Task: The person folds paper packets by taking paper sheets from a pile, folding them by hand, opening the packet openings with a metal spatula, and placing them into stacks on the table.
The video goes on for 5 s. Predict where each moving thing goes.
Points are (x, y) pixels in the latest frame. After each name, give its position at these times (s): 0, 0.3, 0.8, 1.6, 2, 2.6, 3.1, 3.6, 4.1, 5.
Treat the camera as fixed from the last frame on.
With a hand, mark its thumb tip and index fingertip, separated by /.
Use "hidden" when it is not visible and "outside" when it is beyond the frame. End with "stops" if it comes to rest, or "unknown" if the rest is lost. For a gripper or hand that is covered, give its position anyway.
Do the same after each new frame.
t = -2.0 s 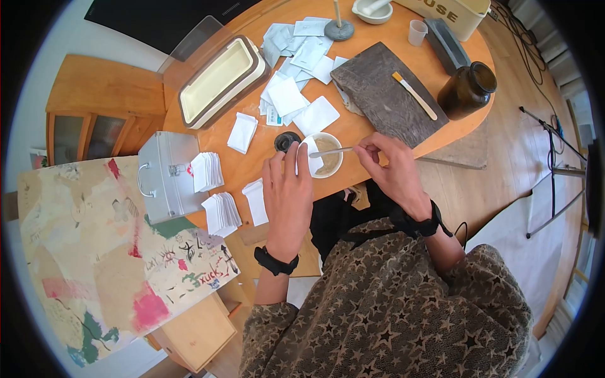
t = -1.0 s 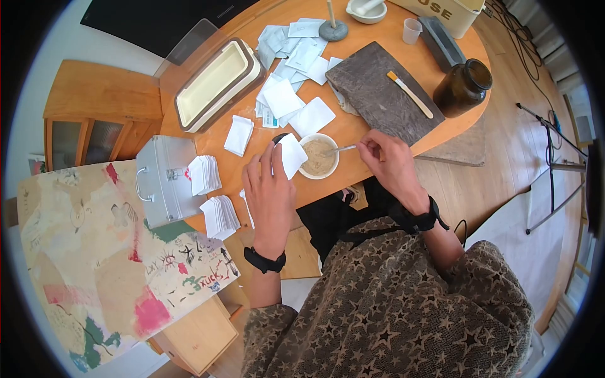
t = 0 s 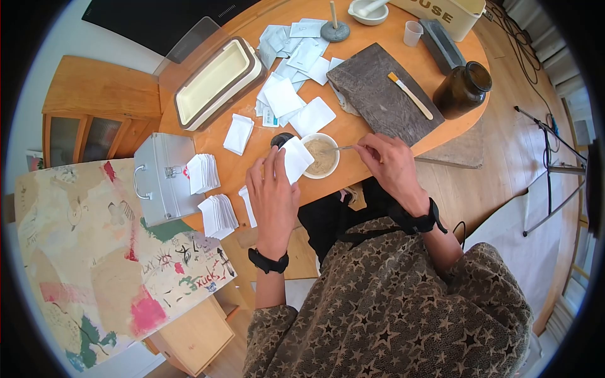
metal spatula: (347, 147) (346, 145) (337, 145) (340, 143) (341, 142) (340, 139) (340, 138) (339, 138) (337, 137) (337, 132)
right hand: (359, 149)/(364, 150) (360, 146)/(366, 147) (357, 145)/(364, 145) (364, 138)/(367, 142) (366, 135)/(370, 140) (366, 133)/(369, 138) (367, 132)/(369, 136) (366, 132)/(368, 136) (361, 132)/(364, 136) (366, 135)/(369, 131)

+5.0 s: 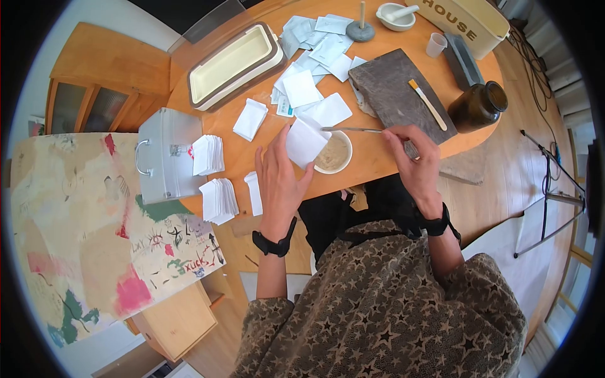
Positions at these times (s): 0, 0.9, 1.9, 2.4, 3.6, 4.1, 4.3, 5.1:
metal spatula: (357, 129) (355, 139) (352, 147) (353, 146) (361, 144) (362, 139) (360, 136) (354, 144)
white paper packet: (306, 141) (261, 190) (259, 188) (264, 192) stops
white paper packet: (250, 120) (250, 120) (250, 120) (250, 120) (252, 116) (267, 131) (289, 145) (317, 155)
left hand: (308, 165)/(286, 127) (275, 205)/(251, 197) (273, 198)/(251, 191) (265, 183)/(243, 174) (255, 133)/(240, 123) (270, 149)/(250, 128) (291, 166)/(270, 141) (320, 177)/(298, 147)
right hand: (385, 136)/(389, 133) (379, 141)/(384, 141) (368, 144)/(375, 146) (369, 144)/(376, 145) (380, 144)/(387, 145) (384, 140)/(391, 142) (387, 138)/(393, 140) (377, 144)/(383, 146)

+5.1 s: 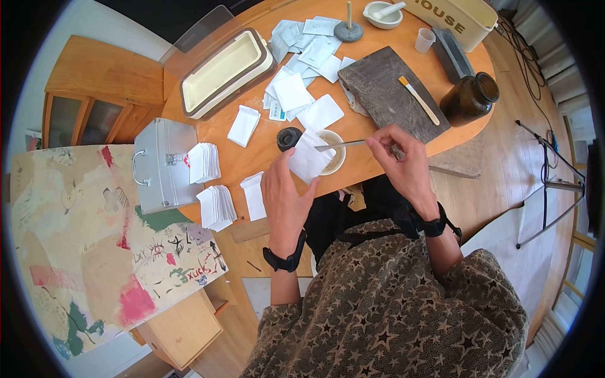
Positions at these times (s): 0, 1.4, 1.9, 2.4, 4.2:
white paper packet: (310, 157) (259, 196) stops
left hand: (315, 179)/(290, 150) (275, 210)/(256, 210) (281, 216)/(264, 208) (273, 215)/(255, 207) (275, 213)/(256, 203)

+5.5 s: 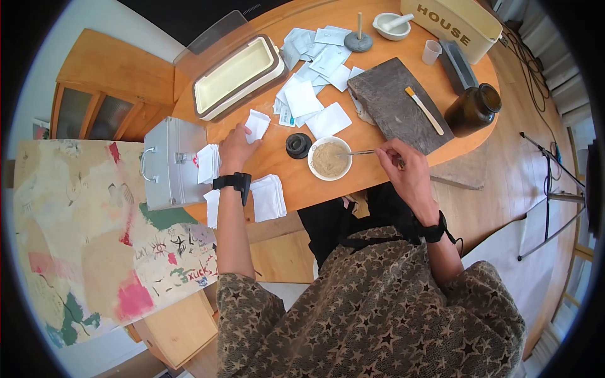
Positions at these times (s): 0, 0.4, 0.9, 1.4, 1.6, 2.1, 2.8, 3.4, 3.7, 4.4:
metal spatula: (362, 152) (361, 153) (359, 153) (354, 147) (354, 144) (356, 139) (348, 143) (350, 157) (352, 140) (352, 147)
white paper packet: (257, 125) (257, 126) (255, 128) (251, 138) (268, 160) (305, 166) (303, 155) (310, 159) (281, 164) (253, 193)
left hand: (259, 143)/(246, 133) (260, 144)/(245, 133) (260, 144)/(242, 133) (262, 160)/(243, 146) (286, 188)/(264, 170) (320, 199)/(303, 177) (319, 191)/(303, 170) (332, 194)/(310, 175) (310, 202)/(287, 185) (280, 215)/(260, 210)
right hand: (379, 152)/(385, 153) (377, 152)/(384, 153) (377, 152)/(383, 153) (372, 146)/(379, 148) (374, 143)/(379, 143) (381, 137)/(386, 138) (373, 137)/(378, 138) (373, 156)/(372, 152) (378, 140)/(379, 135) (377, 142)/(380, 139)

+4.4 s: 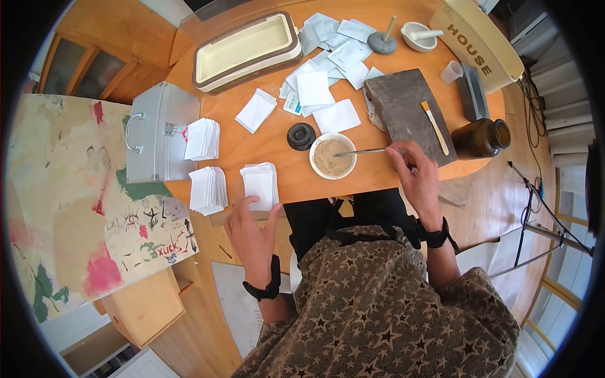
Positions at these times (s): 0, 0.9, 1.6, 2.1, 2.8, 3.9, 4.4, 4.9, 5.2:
metal spatula: (364, 151) (359, 149) (361, 147) (368, 148) (369, 147) (367, 140) (362, 153) (368, 137) (363, 140)
white paper packet: (256, 111) (256, 111) (256, 111) (261, 107) (261, 112) (319, 149) (323, 147) (297, 150) (249, 172)
left hand: (273, 207)/(253, 200) (278, 208)/(252, 200) (252, 153)/(235, 141) (258, 126)/(246, 116) (258, 133)/(246, 118) (309, 175)/(298, 152) (315, 174)/(303, 150) (298, 178)/(282, 161) (258, 194)/(239, 183)
right hand: (391, 152)/(394, 149) (376, 149)/(382, 148) (379, 147)/(385, 147) (388, 149)/(394, 150) (388, 149)/(394, 151) (392, 143)/(398, 145) (381, 160)/(384, 156) (396, 144)/(400, 142) (391, 146)/(395, 143)

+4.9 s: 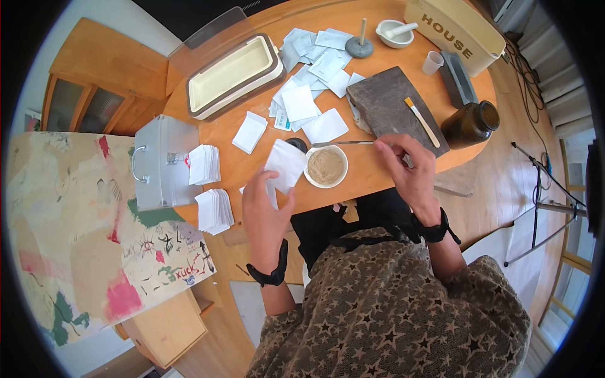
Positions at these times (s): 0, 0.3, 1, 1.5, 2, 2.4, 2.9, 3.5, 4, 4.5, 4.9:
metal spatula: (348, 143) (345, 147) (341, 152) (339, 156) (342, 157) (344, 157) (346, 159) (346, 159) (347, 158) (351, 157) (354, 156)
white paper packet: (285, 165) (244, 190) (263, 203) (264, 203) (261, 203) stops
left hand: (291, 191)/(273, 177) (257, 210)/(238, 201) (282, 217)/(262, 216) (282, 215)/(261, 213) (283, 212)/(260, 212) (283, 213)/(256, 212) (274, 214)/(250, 213) (253, 211)/(244, 211) (235, 177)/(230, 187) (245, 144)/(232, 134) (255, 148)/(242, 136)
right hand: (376, 146)/(380, 143) (372, 148)/(376, 145) (367, 152)/(372, 150) (363, 155)/(368, 151) (368, 156)/(372, 153) (368, 157)/(372, 154) (364, 157)/(370, 156) (362, 157)/(368, 157) (364, 156)/(371, 156) (368, 155)/(374, 155) (373, 155)/(379, 155)

